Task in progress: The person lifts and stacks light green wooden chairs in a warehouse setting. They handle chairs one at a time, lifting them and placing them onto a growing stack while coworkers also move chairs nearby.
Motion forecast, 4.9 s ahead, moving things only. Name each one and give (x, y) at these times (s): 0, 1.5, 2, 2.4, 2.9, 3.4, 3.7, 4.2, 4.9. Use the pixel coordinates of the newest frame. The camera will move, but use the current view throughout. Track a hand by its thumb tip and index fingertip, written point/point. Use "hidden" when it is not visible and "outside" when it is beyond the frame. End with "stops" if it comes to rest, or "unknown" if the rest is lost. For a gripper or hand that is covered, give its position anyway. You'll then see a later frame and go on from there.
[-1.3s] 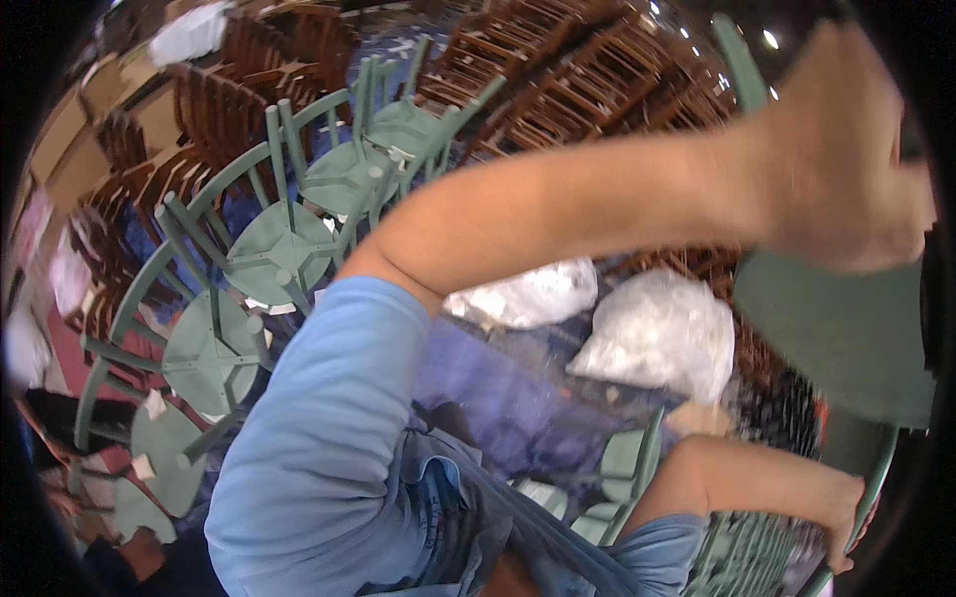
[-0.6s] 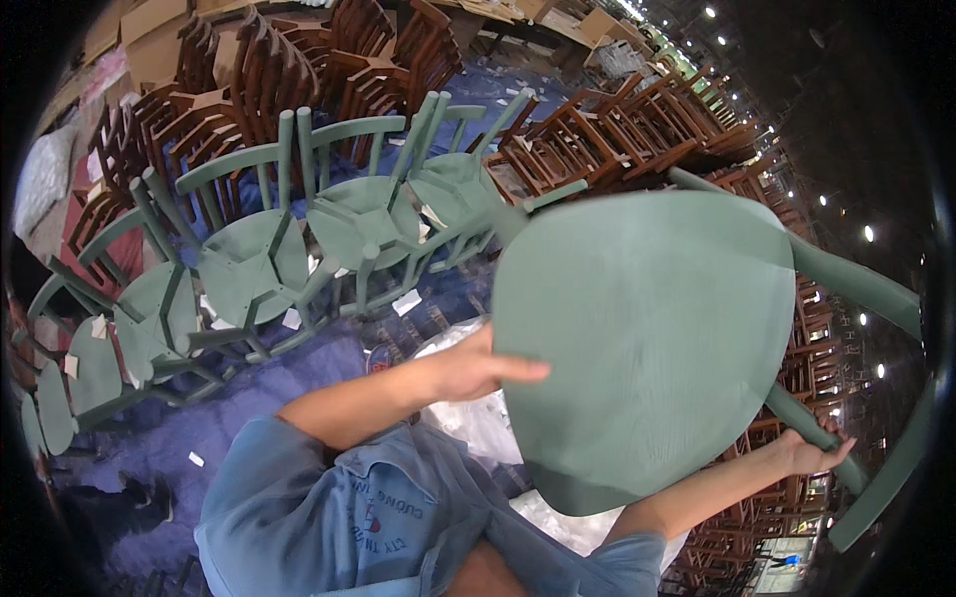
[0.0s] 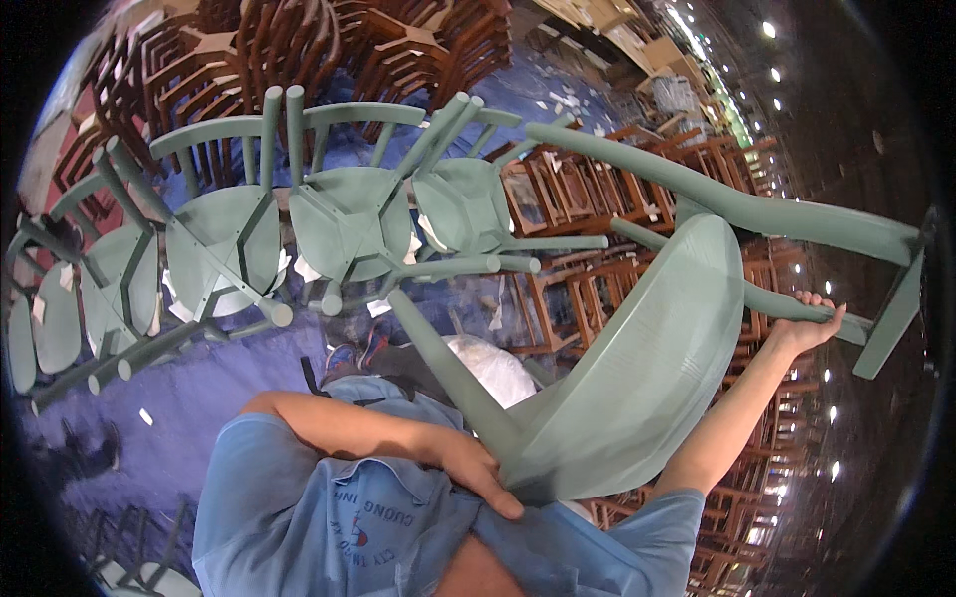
light green wooden chair: (635, 366) (507, 170) (497, 148) (488, 146) (485, 147) (465, 178) (487, 164) (442, 172) (487, 171)
left hand: (513, 517)/(530, 498) (464, 236)/(509, 222) (436, 228)/(476, 222) (422, 230)/(459, 221) (417, 233)/(450, 225) (404, 235)/(401, 247) (412, 187)/(388, 188) (394, 165)/(363, 164) (379, 167)/(346, 167)
right hand: (843, 308)/(824, 307) (579, 38)/(573, 52) (543, 40)/(542, 53) (530, 44)/(528, 54) (529, 48)/(527, 56) (537, 131)/(545, 127) (549, 179)/(542, 187) (570, 208)/(554, 207) (560, 198)/(542, 196)

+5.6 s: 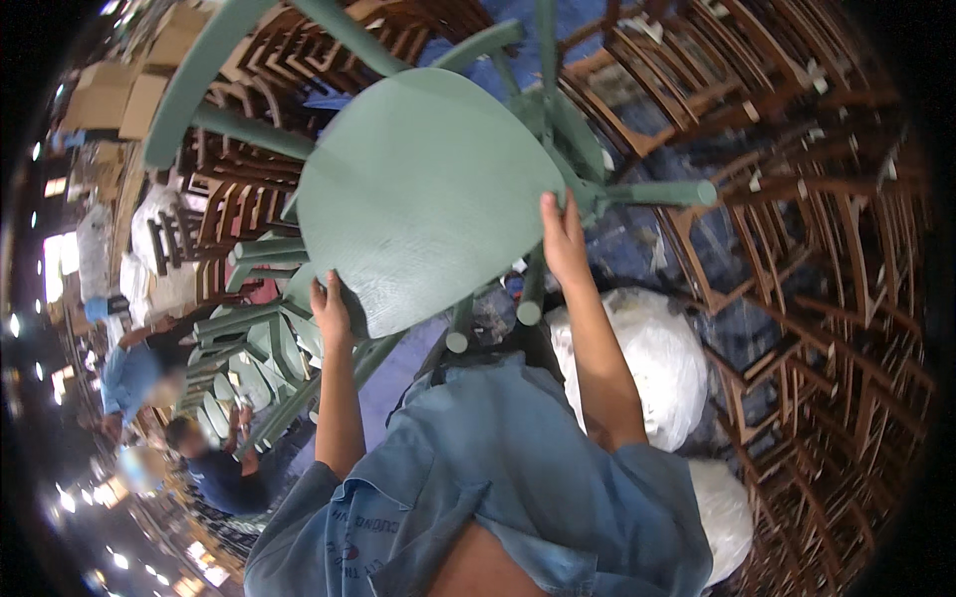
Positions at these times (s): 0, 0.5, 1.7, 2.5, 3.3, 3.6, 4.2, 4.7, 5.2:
light green wooden chair: (426, 197) (399, 203) (399, 203) (397, 205) (430, 208) (434, 205) (433, 221) (438, 236) (447, 245)
left hand: (331, 272)/(320, 273) (389, 359)/(407, 348) (483, 516)/(486, 512) (342, 296)/(341, 285) (357, 265)/(362, 270) (360, 267)/(365, 269) (359, 286)/(364, 288) (359, 304)/(365, 305) (366, 309)/(371, 312)
right hand: (554, 195)/(556, 176) (607, 319)/(607, 327) (577, 460)/(586, 447) (504, 85)/(538, 71) (499, 88)/(531, 79) (505, 81)/(538, 73) (511, 86)/(534, 94) (530, 99)/(554, 105) (535, 110)/(558, 115)

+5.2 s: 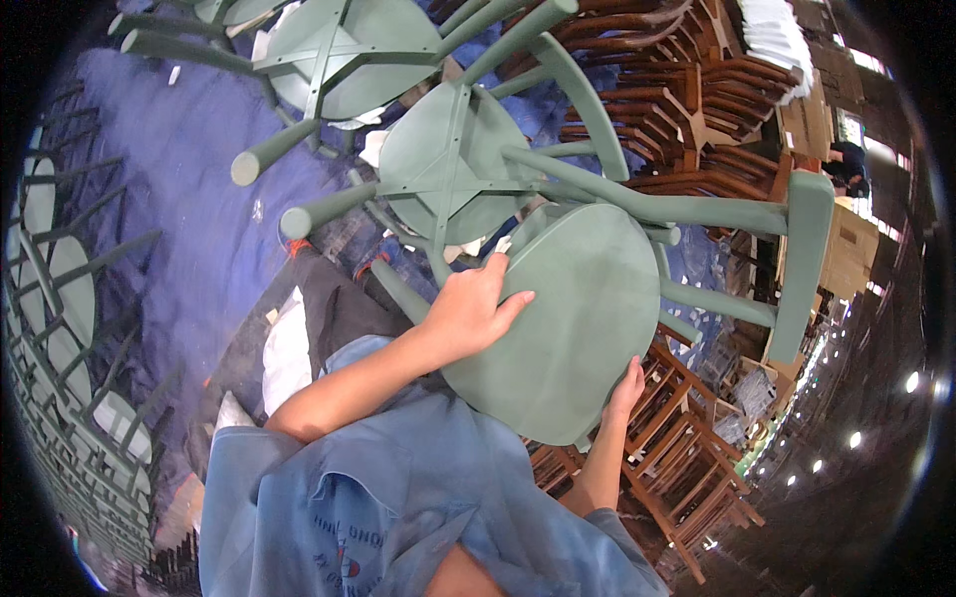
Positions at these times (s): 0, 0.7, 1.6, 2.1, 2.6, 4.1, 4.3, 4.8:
left hand: (531, 297)/(501, 272) (508, 292)/(485, 269) (266, 341)/(268, 350) (221, 272)/(231, 277) (231, 248)/(230, 252) (118, 141)/(122, 146) (118, 125)/(121, 128) (89, 140)/(92, 151)
right hand: (639, 359)/(627, 358) (625, 361)/(616, 357) (448, 441)/(442, 442) (380, 409)/(374, 398) (350, 412)/(351, 414) (192, 229)/(193, 233) (147, 257)/(144, 264) (166, 172)/(166, 179)

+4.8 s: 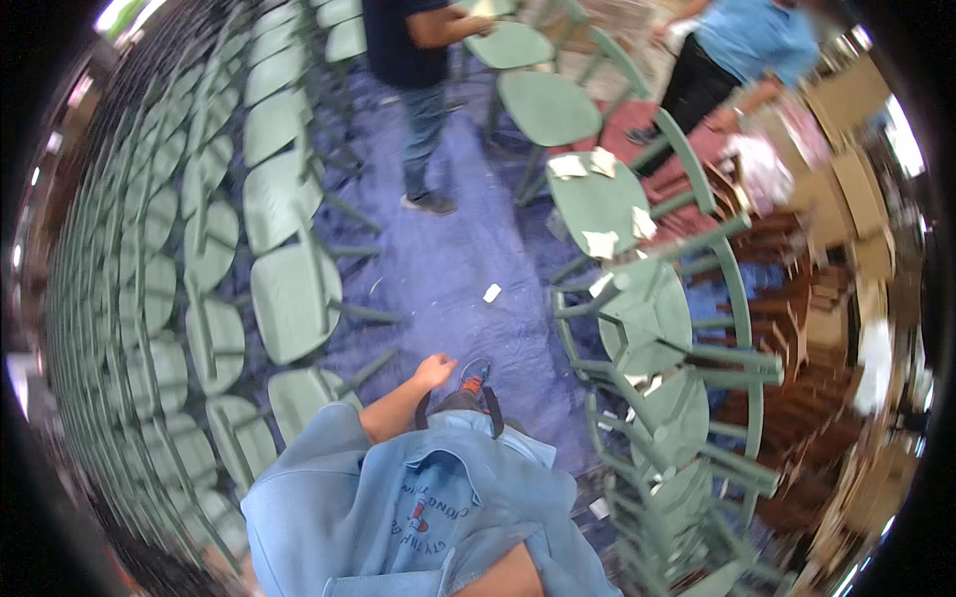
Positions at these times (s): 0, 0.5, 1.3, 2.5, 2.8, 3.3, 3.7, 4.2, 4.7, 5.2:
light green wooden chair: (311, 406) (311, 406) (311, 406) (311, 406) (311, 406) (311, 406) (311, 406) (311, 406) (313, 419) (334, 429)
left hand: (453, 362)/(445, 367) (411, 392)/(407, 396) (440, 320)/(432, 324) (540, 210)/(532, 220) (505, 223)/(497, 231) (468, 231)/(458, 242) (334, 297)/(310, 307) (351, 414)/(324, 425) (366, 439)/(355, 439) (383, 454)/(371, 453)
right hand: (550, 471)/(544, 472) (566, 411)/(563, 408) (651, 281)/(645, 284) (628, 227)/(638, 229) (594, 175)/(604, 170) (600, 178)/(608, 169) (530, 225)/(532, 218) (375, 292)/(376, 289) (387, 352)/(382, 350) (478, 424)/(476, 416)

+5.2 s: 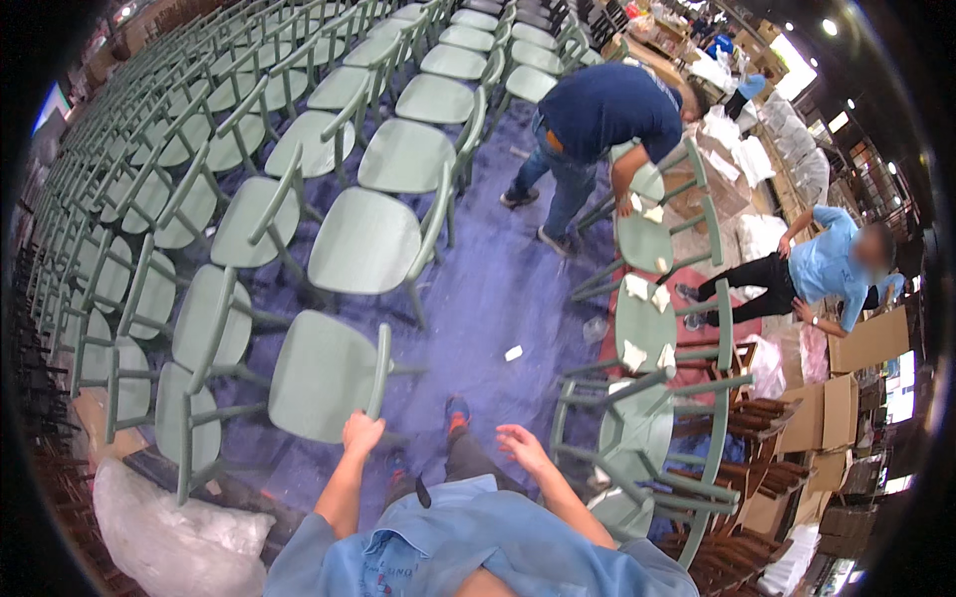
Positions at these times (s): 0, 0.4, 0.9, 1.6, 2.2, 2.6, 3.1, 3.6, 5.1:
light green wooden chair: (323, 376) (352, 441) (355, 464) (356, 511) (385, 556) (398, 568) (418, 574) (469, 587) (643, 295)
left hand: (380, 423)/(362, 416) (352, 490)/(346, 480) (363, 550)/(358, 543) (279, 586)/(282, 583) outside outside outside outside (636, 249)/(622, 237)
right hand: (501, 438)/(497, 430) (452, 489)/(449, 483) (478, 450)/(454, 454) (427, 455)/(426, 465) (443, 520)/(442, 526) (434, 576)/(437, 577) outside/(437, 593) outside (691, 383)/(696, 393)

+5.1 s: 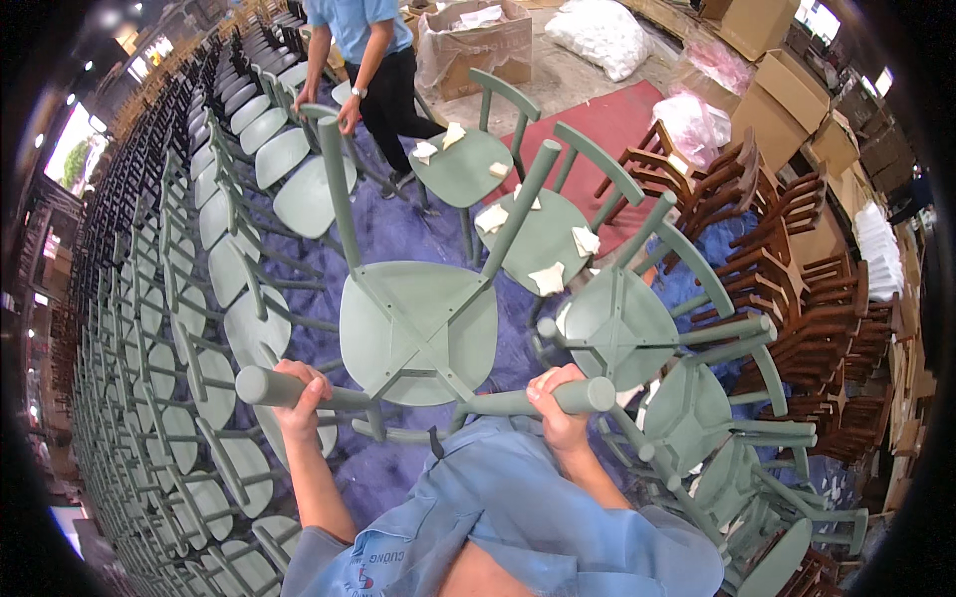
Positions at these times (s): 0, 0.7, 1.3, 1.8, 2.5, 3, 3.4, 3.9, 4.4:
light green wooden chair: (418, 331) (462, 188) (523, 194) (546, 196) (544, 202) (540, 204) (533, 203) (520, 198) (520, 204)
left hand: (318, 381)/(304, 380) (359, 180)/(355, 179) (421, 185)/(420, 176) (446, 183)/(445, 175) (439, 200)/(438, 194) (427, 211)/(433, 210) (445, 207)/(447, 210) (496, 203)/(499, 209) (523, 193)/(527, 205)
right hand: (529, 388)/(546, 390) (490, 269)/(503, 274) (502, 273)/(512, 273) (524, 256)/(538, 254) (508, 272)/(523, 276) (507, 301)/(527, 293) (550, 248)/(565, 248) (548, 116)/(548, 121) (545, 108)/(547, 115)

